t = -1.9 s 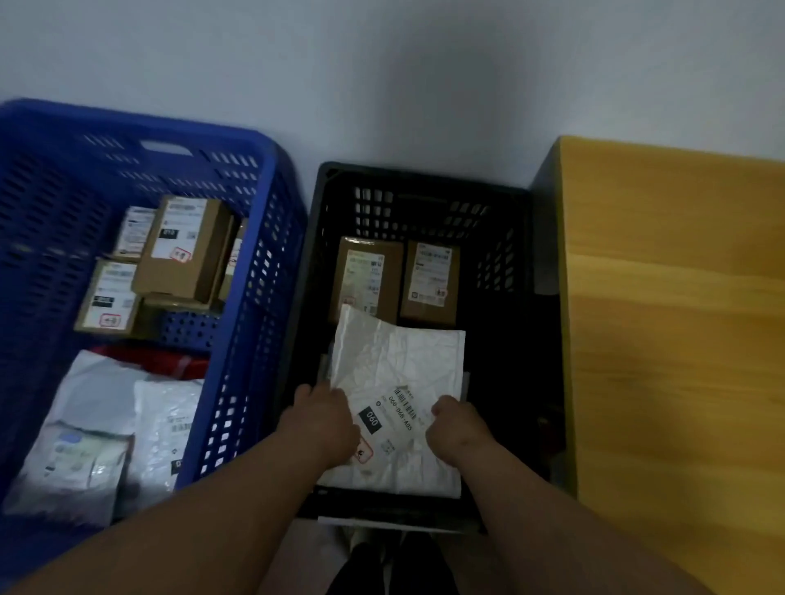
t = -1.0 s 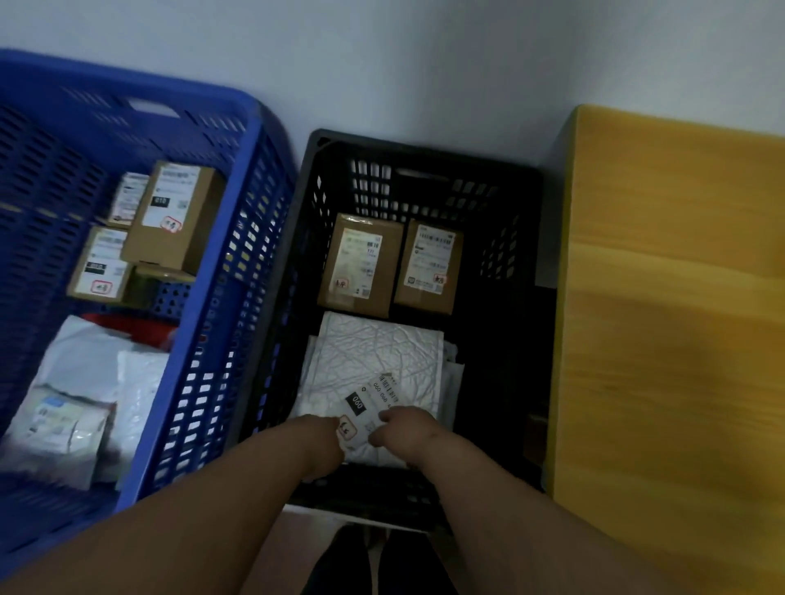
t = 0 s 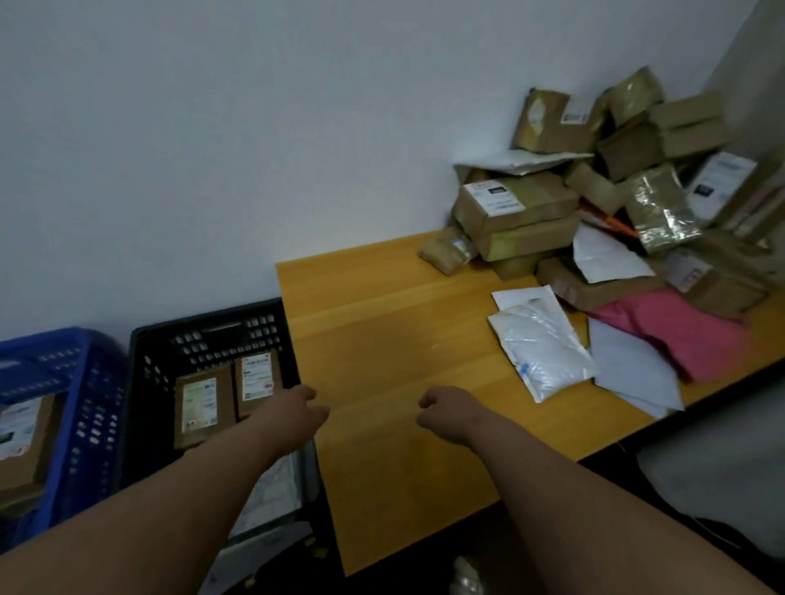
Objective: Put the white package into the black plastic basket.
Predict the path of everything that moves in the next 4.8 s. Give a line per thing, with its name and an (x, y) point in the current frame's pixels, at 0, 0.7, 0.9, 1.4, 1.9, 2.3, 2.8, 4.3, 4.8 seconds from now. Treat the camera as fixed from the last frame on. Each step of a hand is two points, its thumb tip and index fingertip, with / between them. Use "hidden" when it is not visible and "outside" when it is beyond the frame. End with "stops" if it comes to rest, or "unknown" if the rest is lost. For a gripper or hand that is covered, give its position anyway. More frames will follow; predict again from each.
crinkled white plastic mailer marked 2005: (542, 348) (535, 344) (532, 343) (502, 324) (437, 332) (398, 355) (383, 321) (215, 473) (209, 506)
left hand: (330, 400)/(312, 385) (492, 357)/(471, 356) (486, 361)/(466, 362) (487, 325)/(488, 327) (416, 336)/(404, 319) (351, 348)/(351, 342) (353, 334)/(347, 323) (179, 495)/(185, 478) (197, 566)/(205, 529)
right hand: (419, 411)/(421, 397) (521, 371)/(536, 328) (529, 369)/(537, 330) (538, 331)/(508, 314) (478, 350)/(450, 326) (442, 332)/(430, 327) (437, 309)/(435, 299) (227, 459)/(234, 444) (216, 522)/(218, 491)

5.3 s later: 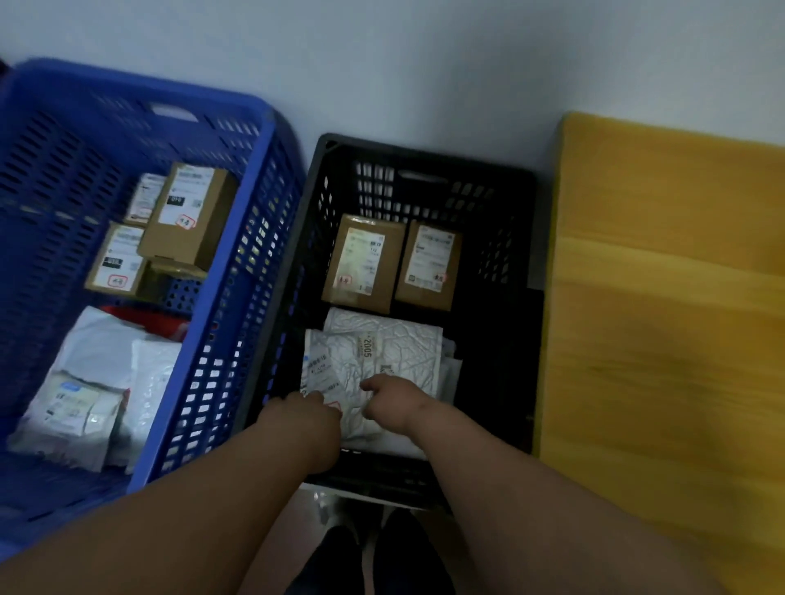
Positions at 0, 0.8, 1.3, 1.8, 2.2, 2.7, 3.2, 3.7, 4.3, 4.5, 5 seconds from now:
small white padded envelope marked 010: outside outside outside outside outside outside outside outside (514, 423) (446, 369) (435, 398)
left hand: (332, 443)/(338, 407) (603, 544)/(561, 448) outside outside outside outside outside outside (412, 462)/(399, 455) (363, 400)/(357, 391) (355, 401)/(350, 373)
right hand: (367, 403)/(364, 376) outside/(730, 533) outside outside outside outside outside outside (598, 466)/(659, 327) (495, 406)/(548, 295) (446, 395)/(472, 340)

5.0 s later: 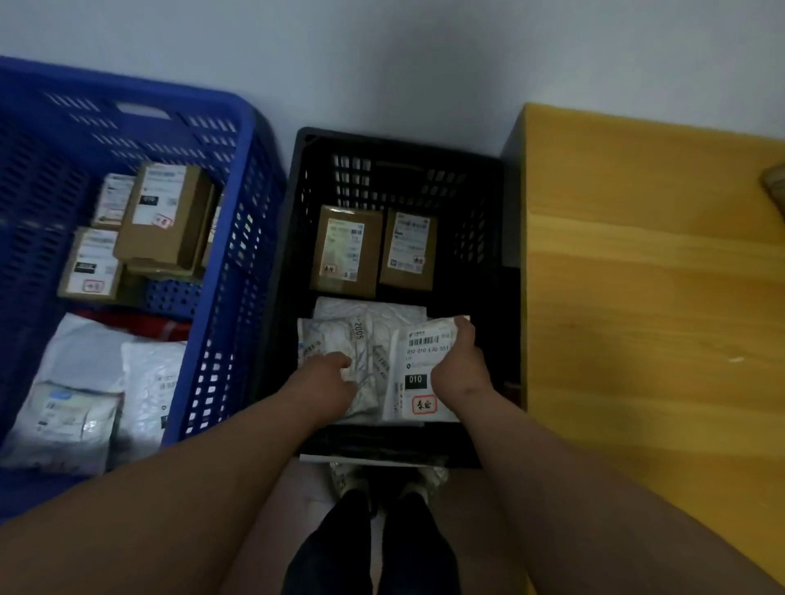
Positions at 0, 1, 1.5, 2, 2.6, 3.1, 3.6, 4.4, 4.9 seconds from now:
small white padded envelope marked 010: (428, 369) (402, 382) (411, 395) stops
left hand: (358, 377)/(349, 353) (359, 407)/(362, 374) (388, 385)/(369, 341) (541, 384)/(503, 320) outside outside outside outside outside
right hand: (439, 364)/(458, 314) (387, 408)/(407, 356) (403, 369)/(408, 341) (649, 410)/(644, 354) outside outside outside outside outside

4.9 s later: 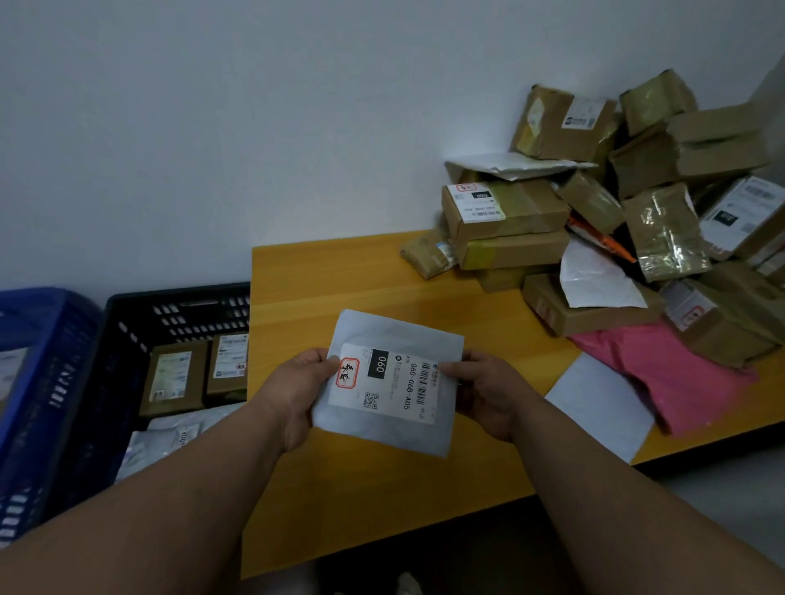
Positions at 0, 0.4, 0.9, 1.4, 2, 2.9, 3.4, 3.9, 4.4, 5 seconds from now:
gray-white flat mailer marked 060: (389, 383) (307, 383) (166, 413) (167, 473) stops
gray-white flat mailer marked 010: (601, 406) (601, 406) (601, 406) (601, 406) (601, 406) (601, 406) (580, 398) (512, 420) (513, 429) (448, 404)
left hand: (339, 360)/(350, 363) (253, 371)/(259, 372) (107, 412)/(98, 402) (131, 473)/(135, 482) (173, 396)/(167, 390) (444, 357)/(428, 349) (483, 373)/(467, 368) (485, 395)/(465, 395) (474, 416)/(453, 413) (408, 401)/(411, 414)
right hand: (438, 368)/(433, 359) (353, 357)/(361, 338) (191, 398)/(196, 382) (179, 465)/(192, 448) (190, 388)/(195, 381) (564, 412)/(574, 401) (573, 426)/(594, 385) (534, 482)/(507, 405) (541, 483)/(515, 461) (497, 398)/(481, 378)

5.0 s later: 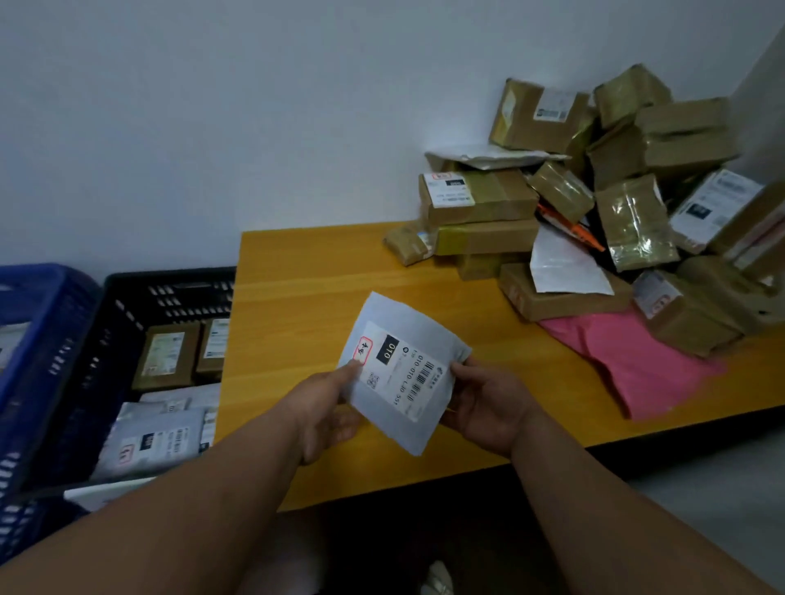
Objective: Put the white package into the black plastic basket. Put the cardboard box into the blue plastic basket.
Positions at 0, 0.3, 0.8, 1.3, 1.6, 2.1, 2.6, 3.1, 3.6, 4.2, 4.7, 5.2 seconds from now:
gray-white flat mailer marked 010: (402, 372) (354, 356) (306, 331) (156, 350) (131, 373) (165, 431) (168, 399) (168, 399) hidden hidden hidden hidden
left hand: (361, 365)/(366, 379) (304, 367)/(299, 348) (249, 345)/(242, 333) (93, 368)/(84, 355) (71, 401)/(81, 384) (128, 449)/(135, 439) (167, 370)/(167, 363) (328, 314)/(320, 310) (394, 254)/(384, 252) (460, 179)/(444, 171) (518, 96)/(492, 95) (512, 98)/(520, 98)
right hand: (445, 365)/(431, 346) (421, 364)/(401, 350) (361, 333)/(355, 324) (229, 340)/(230, 320) (178, 364)/(180, 350) (177, 416)/(202, 407) (180, 344)/(186, 338) (411, 327)/(408, 323) (490, 294)/(485, 289) (552, 199)/(547, 191) (554, 127)/(576, 113) (592, 99)/(570, 106)

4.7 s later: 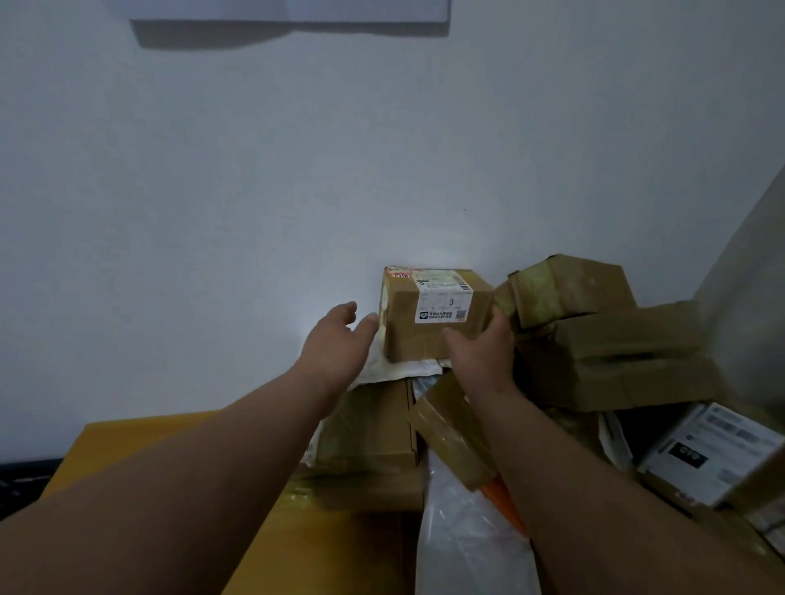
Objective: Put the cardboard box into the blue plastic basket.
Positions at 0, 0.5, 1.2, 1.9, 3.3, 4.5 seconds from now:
small cardboard box with white label and yellow tape: (434, 314) (424, 315) (121, 459) outside outside outside
left hand: (372, 309)/(351, 295) (359, 315)/(377, 310) outside/(21, 439) outside outside outside
right hand: (447, 332)/(483, 306) (483, 312)/(463, 309) (157, 497)/(245, 409) outside outside outside

